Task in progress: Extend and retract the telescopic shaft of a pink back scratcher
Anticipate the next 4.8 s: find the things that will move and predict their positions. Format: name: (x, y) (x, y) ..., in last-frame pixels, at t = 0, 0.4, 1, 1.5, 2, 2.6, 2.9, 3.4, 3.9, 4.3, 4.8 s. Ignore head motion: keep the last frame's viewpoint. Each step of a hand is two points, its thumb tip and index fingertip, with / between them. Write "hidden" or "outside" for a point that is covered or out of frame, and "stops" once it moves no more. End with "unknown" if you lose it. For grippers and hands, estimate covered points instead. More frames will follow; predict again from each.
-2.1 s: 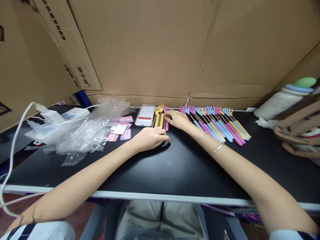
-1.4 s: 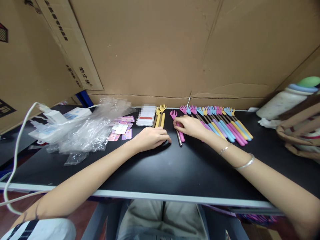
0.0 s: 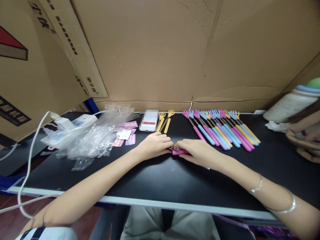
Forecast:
pink back scratcher with metal shaft: (186, 157) (168, 152) (170, 151) (161, 134) (158, 127) (162, 129) (162, 130) (163, 130) (160, 127) stops
pink handle sleeve: (182, 153) (184, 153) (185, 141) (198, 125) (202, 129) (200, 133) (201, 134) (200, 134) (200, 129) (199, 127) (196, 125)
left hand: (173, 151)/(169, 148) (166, 152)/(167, 151) (171, 152)/(172, 150) (164, 135)/(168, 132) (161, 129)/(163, 125) (163, 131)/(164, 126) (162, 131)/(165, 127) (161, 131)/(169, 128) (161, 129)/(164, 125) (158, 127)/(163, 123) (157, 126)/(161, 123)
right hand: (177, 154)/(177, 153) (180, 155)/(178, 155) (179, 141)/(179, 138) (194, 127)/(190, 122) (197, 130)/(195, 127) (195, 134)/(191, 130) (194, 135)/(191, 130) (193, 136)/(191, 133) (196, 132)/(196, 128) (201, 128)/(199, 128) (204, 123)/(202, 121)

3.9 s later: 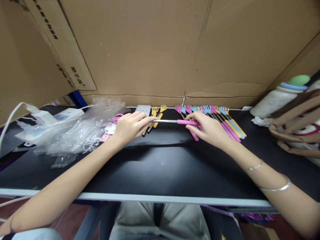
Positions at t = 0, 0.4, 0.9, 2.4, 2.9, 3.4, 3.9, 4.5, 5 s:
pink handle sleeve: (190, 123) (190, 120) (188, 118) (187, 119) (184, 115) (185, 118) (186, 114) (183, 119) (182, 117)
right hand: (187, 125)/(187, 121) (192, 121)/(190, 121) (195, 116)/(193, 115) (196, 112)/(195, 114) (195, 113)/(194, 114) (197, 112)/(198, 121) (201, 109)/(200, 120) (197, 113)/(197, 127) (195, 114)/(196, 122)

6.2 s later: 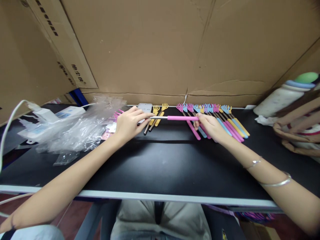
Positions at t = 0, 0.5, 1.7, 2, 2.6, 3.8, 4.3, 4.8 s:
pink handle sleeve: (183, 118) (181, 118) (182, 119) (182, 118) (181, 123) (176, 127) (178, 124) (174, 128)
left hand: (151, 118)/(153, 116) (148, 116)/(148, 115) (152, 118)/(151, 117) (151, 118)/(152, 115) (153, 121)/(154, 117) (151, 121)/(152, 121) (151, 121)/(152, 120) (149, 119)/(148, 121)
right hand: (198, 113)/(198, 127) (192, 119)/(192, 119) (192, 120)/(193, 119) (194, 119)/(192, 119) (190, 122)/(191, 130) (185, 128)/(186, 131) (185, 125)/(183, 123) (184, 129)/(185, 133)

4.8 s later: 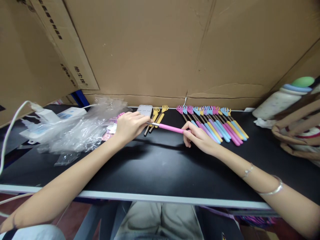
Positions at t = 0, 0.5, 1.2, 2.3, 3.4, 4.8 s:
pink back scratcher with metal shaft: (151, 124) (152, 125) (154, 127) (155, 128) (156, 132) (154, 129)
left hand: (149, 121)/(148, 123) (152, 124)/(152, 124) (154, 126)/(154, 126) (157, 128)/(155, 127) (161, 132)/(161, 130) (159, 130)/(156, 130)
right hand: (183, 131)/(184, 134) (187, 124)/(189, 133) (183, 130)/(188, 139) (181, 133)/(182, 134) (179, 135)/(182, 133) (184, 129)/(186, 134)

